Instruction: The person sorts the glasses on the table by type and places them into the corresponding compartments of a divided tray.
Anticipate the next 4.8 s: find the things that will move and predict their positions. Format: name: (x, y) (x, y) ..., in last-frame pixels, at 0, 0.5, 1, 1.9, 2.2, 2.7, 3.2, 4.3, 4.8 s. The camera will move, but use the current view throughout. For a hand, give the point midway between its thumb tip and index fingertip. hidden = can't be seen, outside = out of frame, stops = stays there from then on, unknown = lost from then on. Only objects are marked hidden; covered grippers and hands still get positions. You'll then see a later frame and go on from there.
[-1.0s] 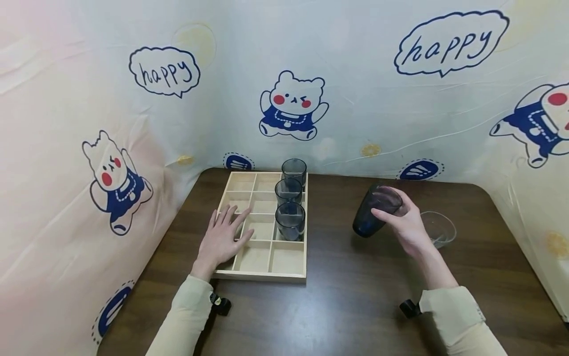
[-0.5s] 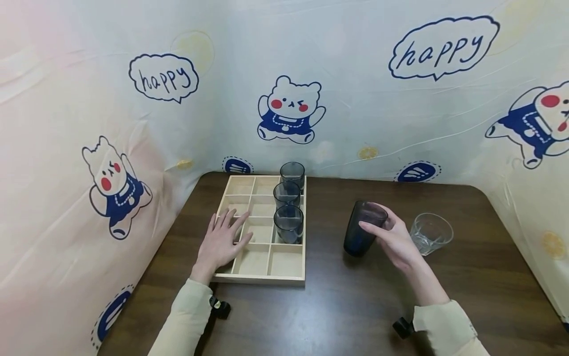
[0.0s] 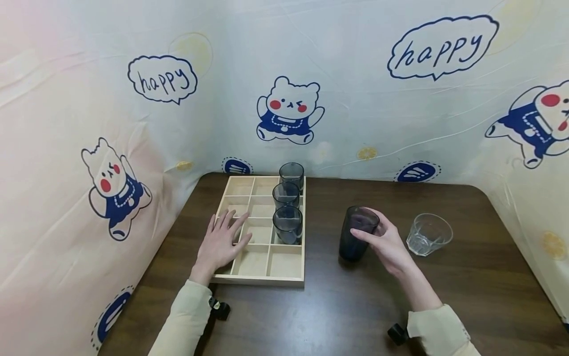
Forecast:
tall dark blue glass: (357, 234) (344, 238) (331, 242) (300, 251) (294, 252) (288, 255) stops
right hand: (349, 221) (335, 227) (321, 231) (289, 245) (281, 249) (274, 254) (272, 256) (315, 261) (351, 256)

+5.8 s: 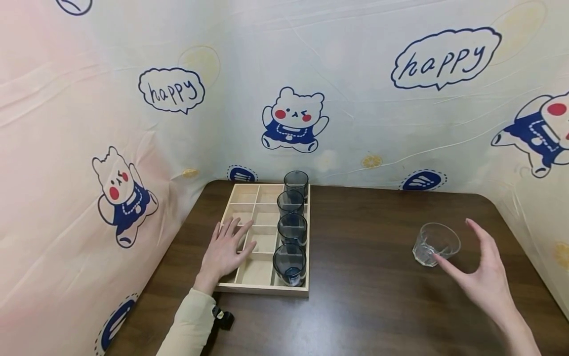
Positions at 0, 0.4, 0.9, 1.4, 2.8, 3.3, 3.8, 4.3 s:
short clear faceted glass: (436, 244) (436, 244) (437, 244) (436, 242) (388, 210) (364, 203) (343, 197) (325, 182)
right hand: (445, 241) (446, 243) (433, 241) (427, 241) (380, 206) (358, 198) (338, 187) (320, 176)

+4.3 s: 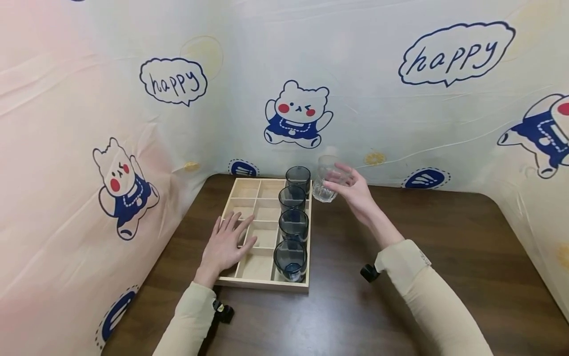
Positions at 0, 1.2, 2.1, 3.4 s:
short clear faceted glass: (329, 179) (287, 163) (267, 166) (267, 178)
right hand: (323, 173) (279, 158) (257, 161) (259, 180)

